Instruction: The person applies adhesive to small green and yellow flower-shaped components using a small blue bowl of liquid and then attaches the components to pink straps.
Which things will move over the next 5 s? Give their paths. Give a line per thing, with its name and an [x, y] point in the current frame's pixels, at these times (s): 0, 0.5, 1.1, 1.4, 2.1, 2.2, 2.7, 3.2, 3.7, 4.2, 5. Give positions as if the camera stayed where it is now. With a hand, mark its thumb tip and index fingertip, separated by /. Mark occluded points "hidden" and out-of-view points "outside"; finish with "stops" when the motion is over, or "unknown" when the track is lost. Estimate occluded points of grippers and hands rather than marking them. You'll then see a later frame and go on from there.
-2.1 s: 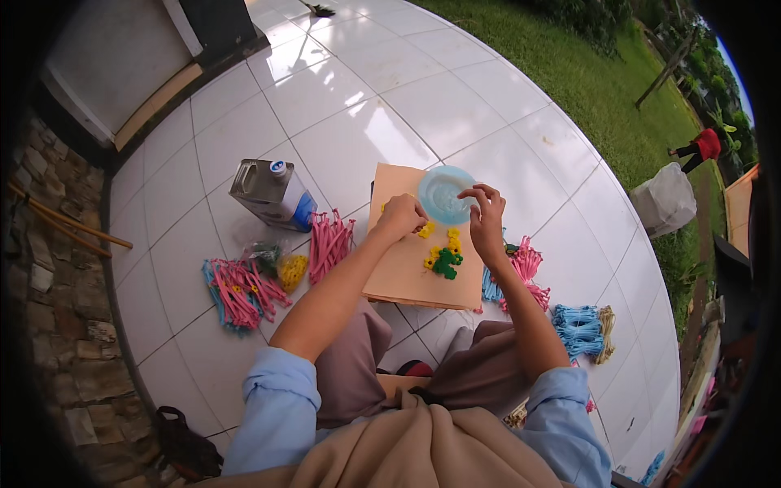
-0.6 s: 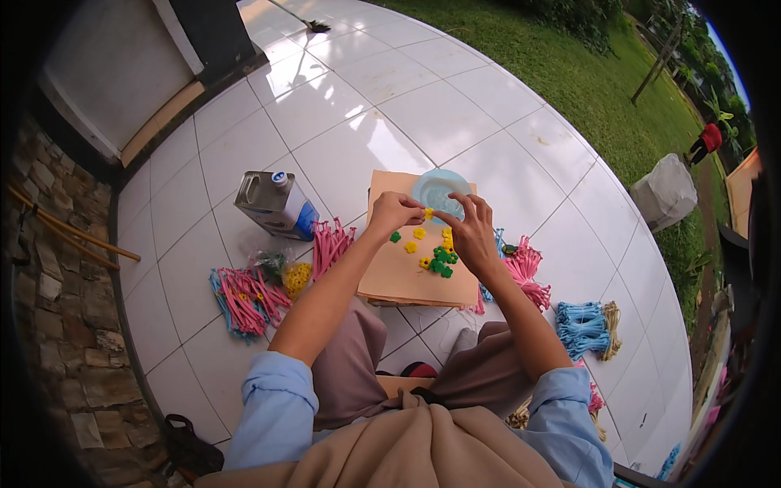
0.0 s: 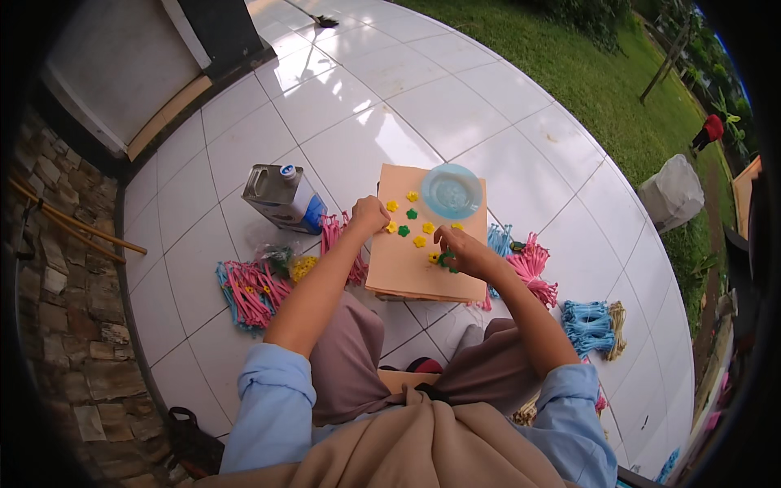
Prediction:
green plastic flower: hidden [446, 244] [461, 229] [457, 216] [432, 197] [435, 198] [435, 198] [405, 248] stops
green plastic flower: hidden hidden hidden hidden hidden hidden hidden hidden [442, 220] [431, 203] [428, 204]
left hand: [387, 223]/[386, 221] [431, 220]/[429, 215] [446, 233]/[442, 227] [452, 215]/[450, 213] [426, 198]/[426, 193] [428, 198]/[428, 193] [428, 201]/[429, 194] [402, 240]/[404, 237] [441, 227]/[438, 222] [425, 203]/[425, 198] [422, 203]/[423, 196]
right hand: [451, 256]/[440, 242] [452, 244]/[455, 216] [466, 228]/[474, 206] [463, 214]/[473, 196] [474, 210]/[460, 200] [471, 207]/[455, 195] [462, 205]/[447, 195] [446, 240]/[437, 228] [460, 215]/[462, 198] [471, 215]/[456, 206] [464, 205]/[446, 193]

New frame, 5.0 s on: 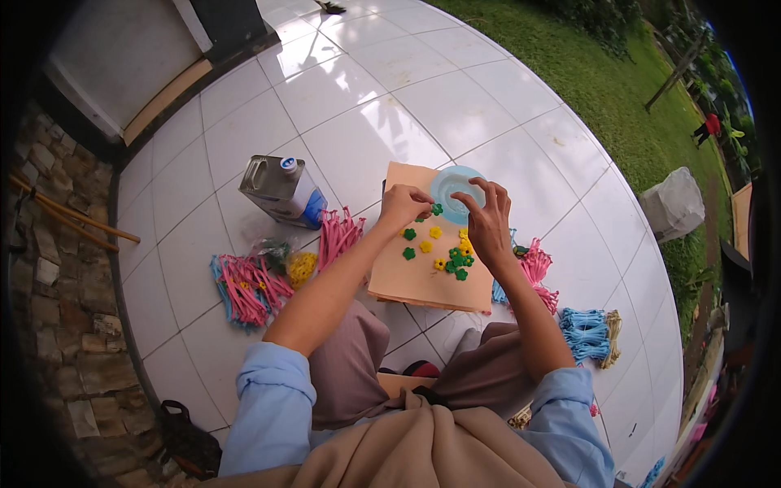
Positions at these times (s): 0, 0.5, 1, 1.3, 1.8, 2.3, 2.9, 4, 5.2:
green plastic flower: [437, 209] [395, 243] stops
yellow plastic flower: [439, 264] [440, 263] [433, 236] [431, 222] [436, 218] [446, 244] hidden hidden hidden
left hand: [429, 205]/[430, 198] [391, 230]/[388, 228] [433, 227]/[432, 231] [431, 209]/[428, 205] [433, 210]/[427, 202] [443, 236]/[445, 233] [445, 231]/[441, 228] [462, 227]/[460, 224] [449, 261]/[449, 254]
right hand: [474, 211]/[457, 198] [446, 261]/[438, 245] [441, 245]/[444, 229] [454, 236]/[439, 214] [458, 232]/[446, 218] [490, 221]/[472, 204] [485, 214]/[472, 200] [494, 257]/[485, 233] [488, 260]/[484, 244]

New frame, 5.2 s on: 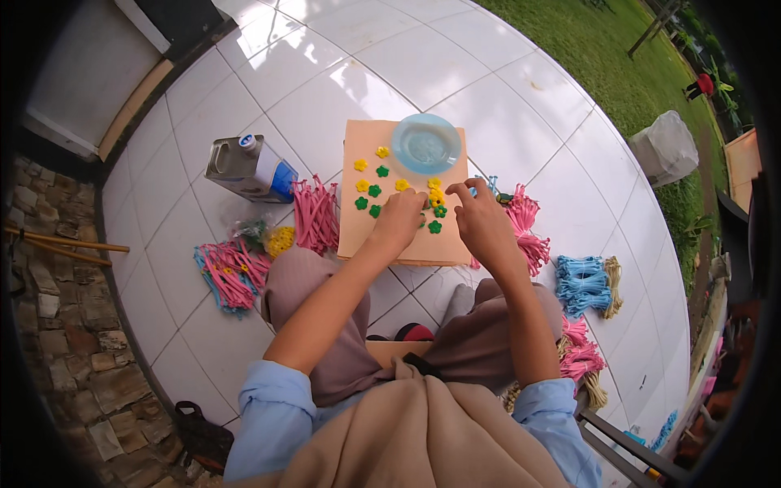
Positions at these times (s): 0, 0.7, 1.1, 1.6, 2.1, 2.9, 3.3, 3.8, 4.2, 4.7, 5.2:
green plastic flower: hidden [432, 179] [435, 186] [430, 171] [424, 152] [416, 211] [413, 230] stops
green plastic flower: hidden hidden hidden hidden hidden hidden hidden [434, 175] [428, 165] [410, 197] [396, 220]
left hand: [423, 216]/[422, 208] [431, 176]/[430, 172] [435, 190]/[434, 179] [429, 204]/[426, 191] [423, 155]/[425, 145] [416, 216]/[416, 212] [410, 212]/[409, 211] [427, 178]/[426, 171] [420, 167]/[421, 160] [435, 219]/[435, 217] [395, 195]/[390, 192]
right hand: [462, 210]/[455, 193] [458, 194]/[456, 175] [443, 191]/[456, 167] [444, 204]/[451, 180] [455, 189]/[436, 157] [463, 191]/[464, 173] [443, 225]/[446, 204] [457, 192]/[454, 164] [453, 196]/[433, 167] [471, 178]/[465, 165] [446, 171]/[433, 159]

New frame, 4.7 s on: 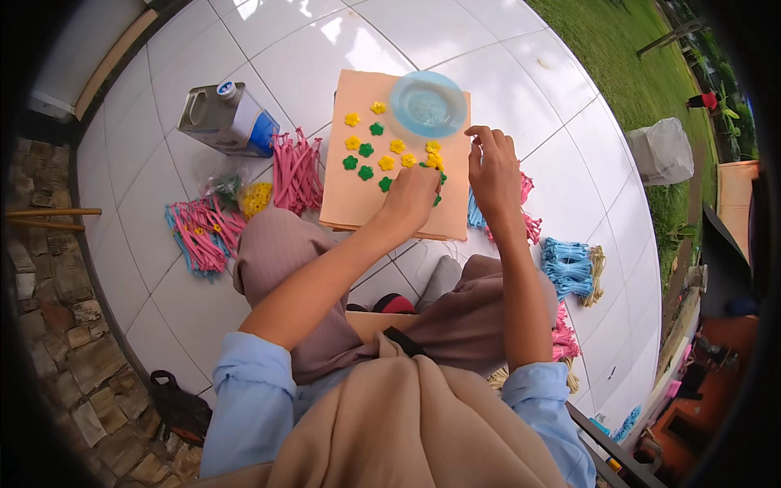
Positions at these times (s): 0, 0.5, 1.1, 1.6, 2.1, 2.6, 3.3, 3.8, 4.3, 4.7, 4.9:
green plastic flower: [408, 160] [388, 184] hidden hidden hidden hidden hidden hidden hidden hidden hidden
green plastic flower: hidden hidden hidden hidden [452, 139] [450, 140] [451, 146] [440, 161] [430, 174] [423, 185] [423, 185]
green plastic flower: hidden hidden hidden hidden [422, 168] [422, 168] [422, 168] [435, 159] [450, 148] [467, 137] [465, 133]
left hand: [430, 186]/[430, 185] [389, 156]/[383, 152] [409, 166]/[408, 158] [421, 176]/[421, 166] [441, 137]/[439, 131] unknown
right hand: [476, 148]/[471, 133] [447, 136]/[433, 121] [469, 134]/[455, 113] [479, 179]/[472, 161] [478, 177]/[466, 145] [482, 176]/[470, 144] [480, 178]/[460, 151] [485, 173]/[475, 147] [482, 177]/[476, 155] [489, 161]/[486, 136] [483, 164]/[476, 136]

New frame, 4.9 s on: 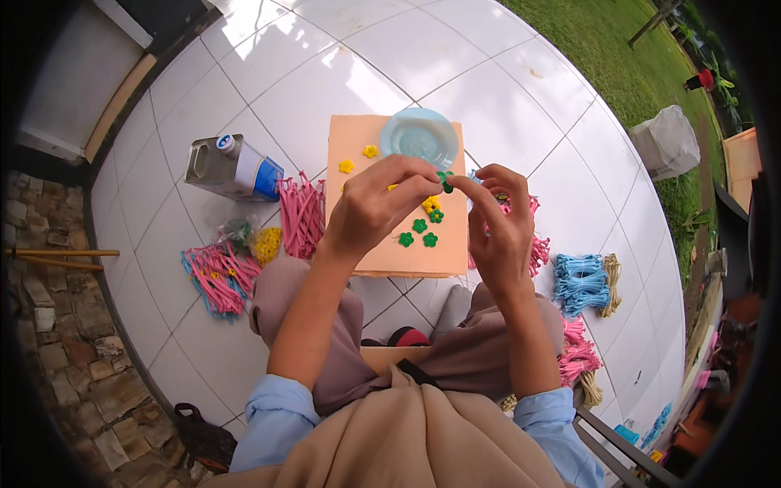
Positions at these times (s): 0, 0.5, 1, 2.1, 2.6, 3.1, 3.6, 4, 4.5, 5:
green plastic flower: [445, 181] [440, 182] hidden [413, 213] stops
green plastic flower: [436, 216] [436, 216] [434, 214] [427, 172] [440, 225] stops
yellow plastic flower: hidden hidden hidden hidden hidden hidden [393, 172] [409, 145] [417, 146] [456, 202]
left hand: [427, 195]/[432, 189] [425, 192]/[424, 189] [405, 211]/[406, 210] [421, 175]/[422, 163] [436, 211]/[434, 206] [427, 206]/[427, 196] [392, 175]/[387, 170] [402, 155]/[402, 151] [411, 161]/[413, 157] [450, 203]/[449, 199]
right hand: [471, 204]/[459, 179] [487, 191]/[481, 168] [446, 213]/[446, 186] [457, 201]/[441, 170] [486, 183]/[484, 157] [457, 177]/[447, 157] [443, 173]/[428, 160] [462, 171]/[434, 145] [456, 169]/[432, 150] [487, 177]/[490, 152]

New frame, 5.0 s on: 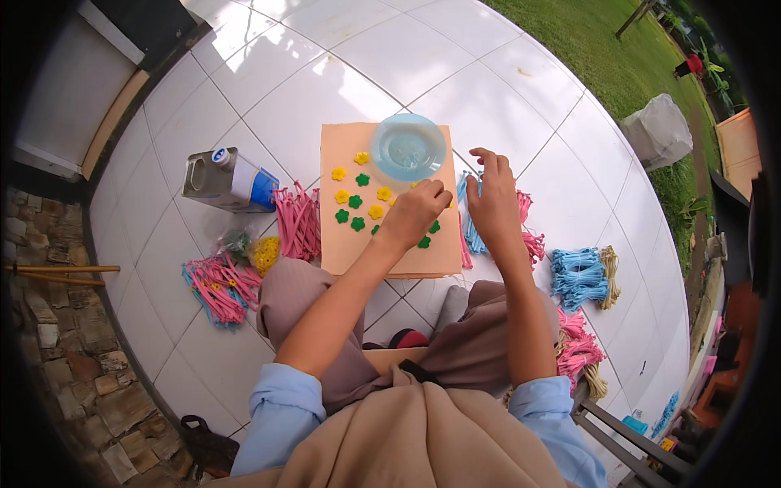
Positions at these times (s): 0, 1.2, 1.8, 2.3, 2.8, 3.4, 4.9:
yellow plastic flower: hidden [389, 168] [389, 140] [395, 145] hidden hidden [381, 192]
yellow plastic flower: hidden hidden hidden hidden hidden [413, 178] [396, 153]
left hand: [442, 203]/[441, 200] [386, 171]/[383, 165] [382, 141]/[384, 137] [388, 146]/[390, 144] [403, 185]/[401, 184] [405, 176]/[402, 175] [386, 154]/[387, 147]
right hand: [476, 176]/[478, 151] [433, 176]/[418, 165] [429, 170]/[398, 142] [445, 163]/[425, 141] [428, 202]/[431, 182] [426, 175]/[433, 155] [432, 163]/[410, 150]

